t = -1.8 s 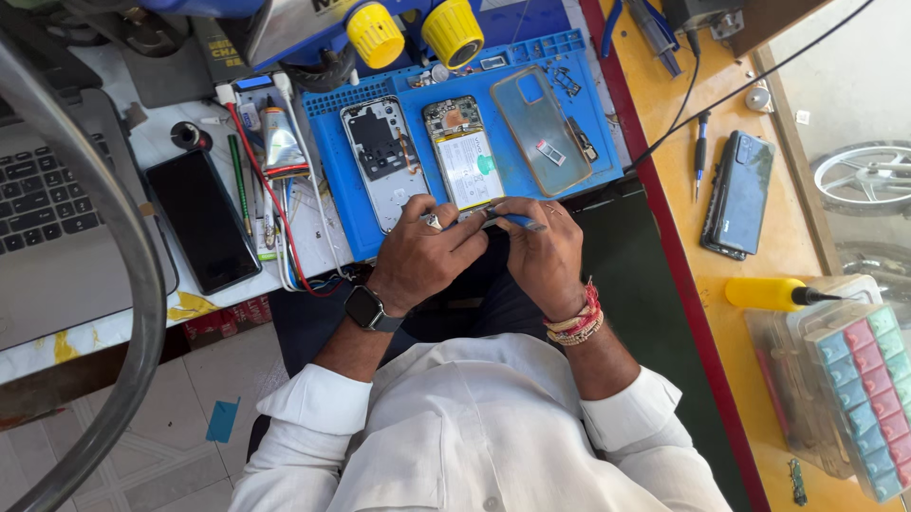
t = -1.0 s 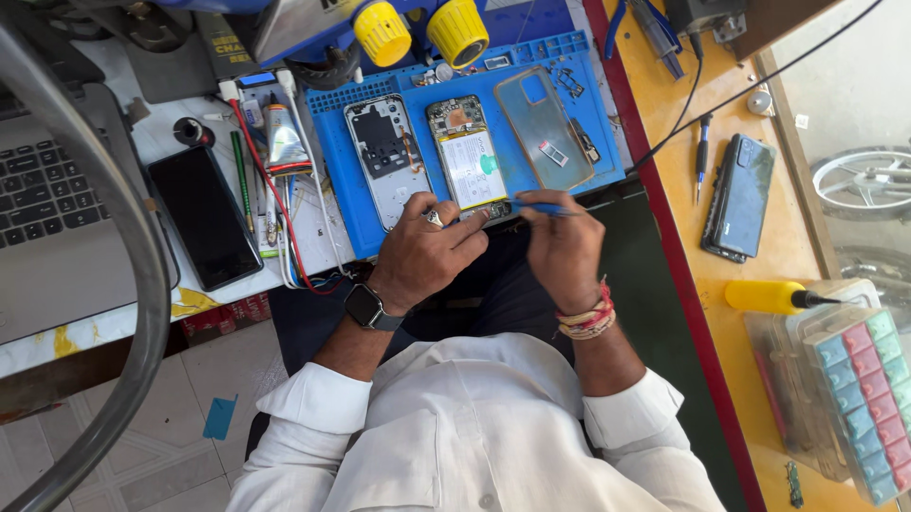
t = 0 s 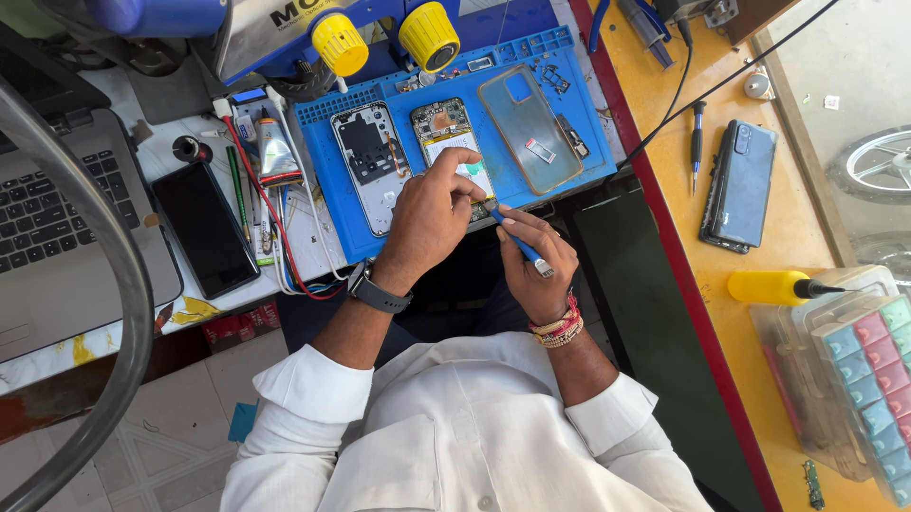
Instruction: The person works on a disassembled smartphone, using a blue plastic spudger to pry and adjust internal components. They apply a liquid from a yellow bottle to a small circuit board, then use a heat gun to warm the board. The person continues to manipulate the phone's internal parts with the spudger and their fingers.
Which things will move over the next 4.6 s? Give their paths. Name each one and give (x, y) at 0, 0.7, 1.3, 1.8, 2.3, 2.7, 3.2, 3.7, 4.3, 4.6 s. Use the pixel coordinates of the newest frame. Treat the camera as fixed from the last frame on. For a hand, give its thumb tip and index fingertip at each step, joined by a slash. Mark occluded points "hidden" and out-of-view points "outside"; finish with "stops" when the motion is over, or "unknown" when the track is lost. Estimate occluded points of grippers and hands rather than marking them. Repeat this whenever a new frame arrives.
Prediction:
blue spudger with metal tips: (521, 242) (515, 245) (516, 232) (534, 210) (518, 210) (513, 212) (515, 206) (512, 210) (519, 207) (510, 212)
left hand: (467, 196)/(475, 159) (466, 194)/(473, 164) (463, 212)/(474, 192) (466, 217)/(471, 201) (467, 218)/(469, 204) (466, 219)/(469, 203) (464, 219)/(467, 204) (464, 219)/(468, 204) (464, 221)/(469, 204) (462, 227)/(465, 212)
right hand: (497, 227)/(507, 222) (494, 228)/(503, 225) (495, 219)/(503, 212) (503, 199)/(519, 197) (488, 201)/(504, 201) stops

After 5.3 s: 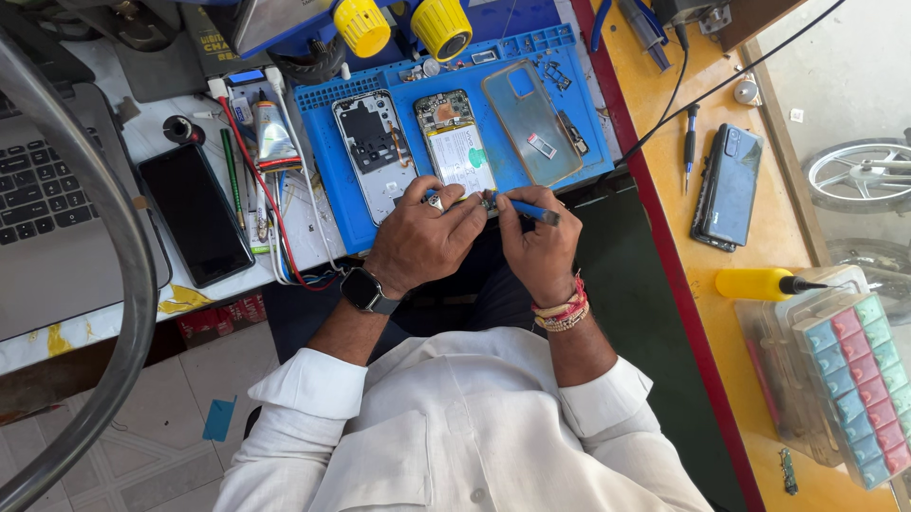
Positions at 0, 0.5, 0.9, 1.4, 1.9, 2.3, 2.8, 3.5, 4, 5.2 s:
blue spudger with metal tips: (524, 208) (526, 200) (536, 192) (536, 194) (529, 193) (532, 190) (539, 184) (572, 227) (548, 231) (468, 227)
left hand: (480, 222)/(482, 208) (476, 222)/(480, 208) (474, 220)/(473, 212) (472, 217)/(472, 208) (470, 212)/(465, 209) (470, 215)/(465, 212) (473, 215)/(467, 214) (477, 215)/(478, 199) (473, 215)/(470, 198) (452, 220)/(446, 194)
right hand: (500, 197)/(513, 197) (503, 194)/(516, 195) (501, 185)/(515, 187) (501, 189)/(515, 190) (496, 191)/(509, 193) (499, 187)/(510, 192) (500, 184)/(514, 186) (551, 215)/(556, 216) (524, 216)/(527, 217) (486, 225)/(469, 210)

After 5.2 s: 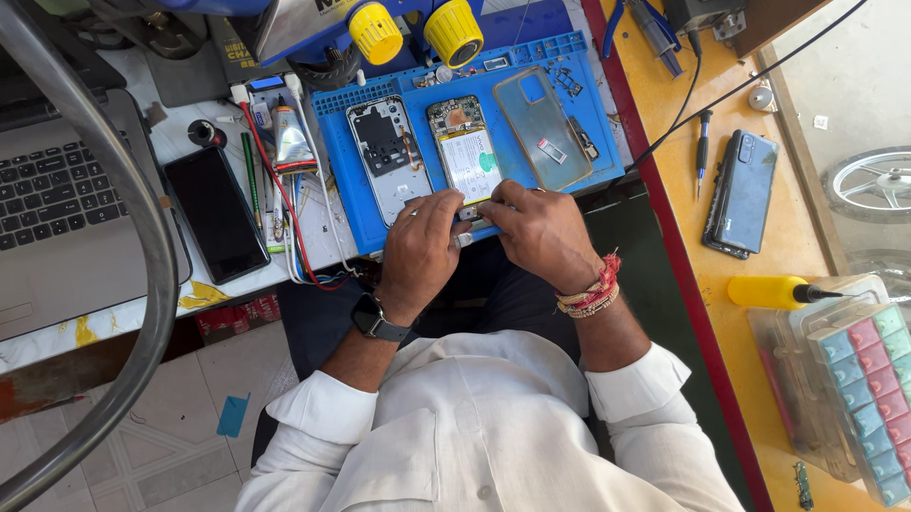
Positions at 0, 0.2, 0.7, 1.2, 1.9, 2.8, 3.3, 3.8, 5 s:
blue spudger with metal tips: (481, 228) (479, 229) (470, 230) (523, 249) (524, 241) (524, 238) (522, 238) (521, 241) (736, 160)
blue and black precision screwdriver: (702, 154) (702, 154) (702, 154) (702, 154) (702, 154) (702, 154) (702, 154) (702, 154) (746, 126)
left hand: (465, 221)/(460, 194) (452, 223)/(458, 192) (464, 222)/(463, 202) (485, 218)/(485, 203) (489, 213)/(490, 203) (493, 213)/(488, 200) (492, 214)/(490, 200) (488, 224)/(489, 204) (494, 212)/(493, 200)
right hand: (498, 226)/(482, 211) (490, 218)/(487, 207) (495, 213)/(493, 202) (517, 213)/(525, 207) (510, 209)/(516, 201) (509, 204)/(516, 199) (509, 202)/(517, 198) (514, 207)/(521, 203) (721, 153)/(732, 158)

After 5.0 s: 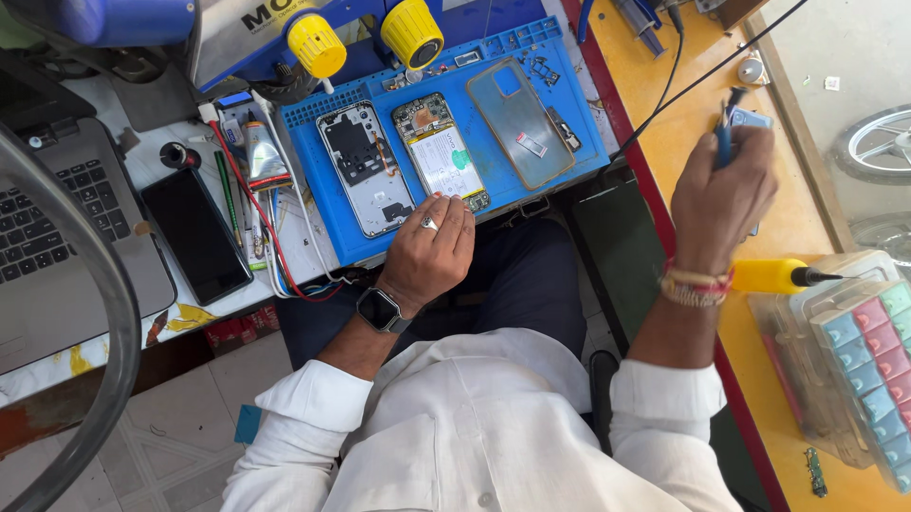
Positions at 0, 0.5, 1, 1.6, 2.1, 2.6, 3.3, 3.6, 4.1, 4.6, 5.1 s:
blue spudger with metal tips: (723, 145) (542, 208) (539, 233) (532, 279) (504, 293) (486, 284) (507, 300) (536, 299) (540, 285) (546, 269) (509, 241)
blue and black precision screwdriver: (730, 108) (539, 187) (546, 207) (519, 247) (497, 238) (494, 239) (504, 248) (533, 262) (541, 253) (537, 228) (496, 216)
left hand: (470, 219)/(468, 207) (468, 218)/(467, 208) (470, 217)/(467, 208) (467, 218)/(467, 208) (469, 220)/(466, 211) (467, 221)/(464, 210) (467, 207)/(470, 199) (464, 192)/(466, 185) (471, 196)/(468, 194) (467, 191)/(460, 194) (460, 214)/(466, 208)
right hand: (707, 138)/(719, 143) (527, 191)/(534, 178) (525, 207)/(534, 197) (501, 238)/(521, 238) (484, 252)/(490, 240) (495, 247)/(476, 237) (495, 259)/(496, 245) (514, 259)/(522, 244) (519, 245)/(528, 230) (528, 223)/(524, 226) (484, 218)/(490, 206)

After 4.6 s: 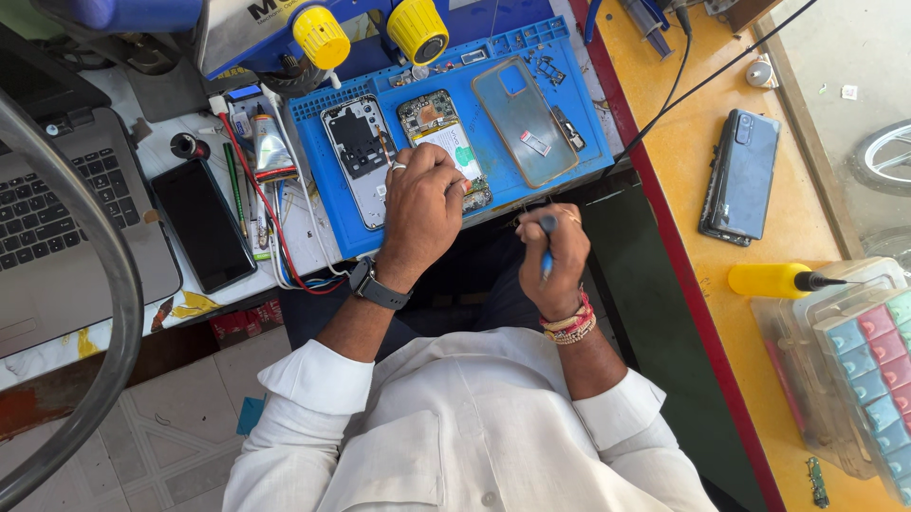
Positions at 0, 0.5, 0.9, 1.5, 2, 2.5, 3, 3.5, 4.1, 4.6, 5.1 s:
blue spudger with metal tips: (547, 263) (511, 235) (512, 228) (541, 225) (525, 288) (529, 145) (492, 138) (483, 225) (478, 228) (481, 236) (487, 256)
blue and black precision screwdriver: (538, 222) (498, 209) (498, 205) (525, 208) (511, 282) (510, 142) (481, 143) (501, 143) stops
small green circuit board: (477, 198) (477, 198) (477, 198) (476, 201) (465, 242) (404, 229) (399, 226) (412, 244) (413, 245) (414, 245) (413, 254)
left hand: (469, 184)/(462, 187) (462, 207)/(468, 201) (466, 213)/(471, 181) (466, 218)/(471, 187) (459, 258)/(456, 231) (393, 243)/(396, 221) (384, 242)/(389, 221) (403, 255)/(398, 235) (406, 258)/(401, 242) stops
right hand: (529, 216)/(526, 220) (485, 211)/(491, 199) (499, 206)/(493, 201) (501, 206)/(504, 205) (477, 244)/(481, 239) (504, 178)/(514, 157) (482, 161)/(486, 151) (425, 247)/(420, 232) (427, 248)/(423, 236) (426, 247)/(426, 240) (424, 249)/(423, 244)

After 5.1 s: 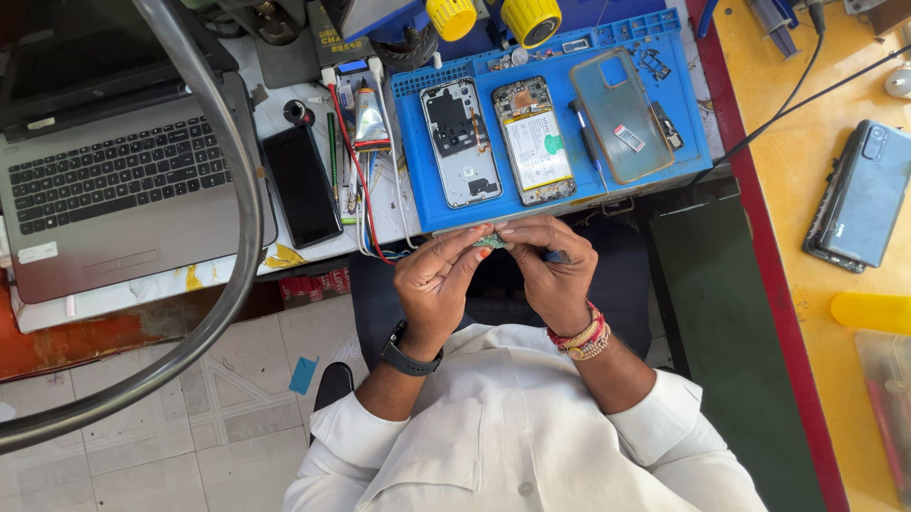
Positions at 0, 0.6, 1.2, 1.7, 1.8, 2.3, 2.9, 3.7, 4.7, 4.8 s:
blue spudger with metal tips: (557, 256) (589, 181) (590, 129) (572, 127) (575, 131) (592, 131) (575, 153) stops
small green circuit board: (491, 240) (467, 242) (446, 235) (438, 235) (438, 235) (461, 238) (456, 235) (507, 221) (462, 211) (465, 210)
yellow squeeze bottle with black nozzle: (873, 311) (873, 311) (873, 311) (873, 311) (873, 311) (873, 311) (873, 311) (790, 268) (551, 243) (549, 242)
left hand: (483, 249)/(480, 226) (459, 248)/(449, 219) (437, 243)/(432, 225) (426, 240)/(425, 220) (425, 242)/(427, 223) (448, 244)/(445, 227) (448, 237)/(447, 235) (495, 228)/(496, 211) (455, 221)/(451, 205) (456, 221)/(452, 205)
right hand: (503, 237)/(504, 232) (577, 197)/(584, 178) (592, 150)/(601, 134) (577, 146)/(589, 139) (582, 150)/(595, 144) (603, 151)/(618, 149) (878, 314)/outside (753, 269)/(818, 256) (528, 266)/(534, 227) (528, 265)/(531, 227)

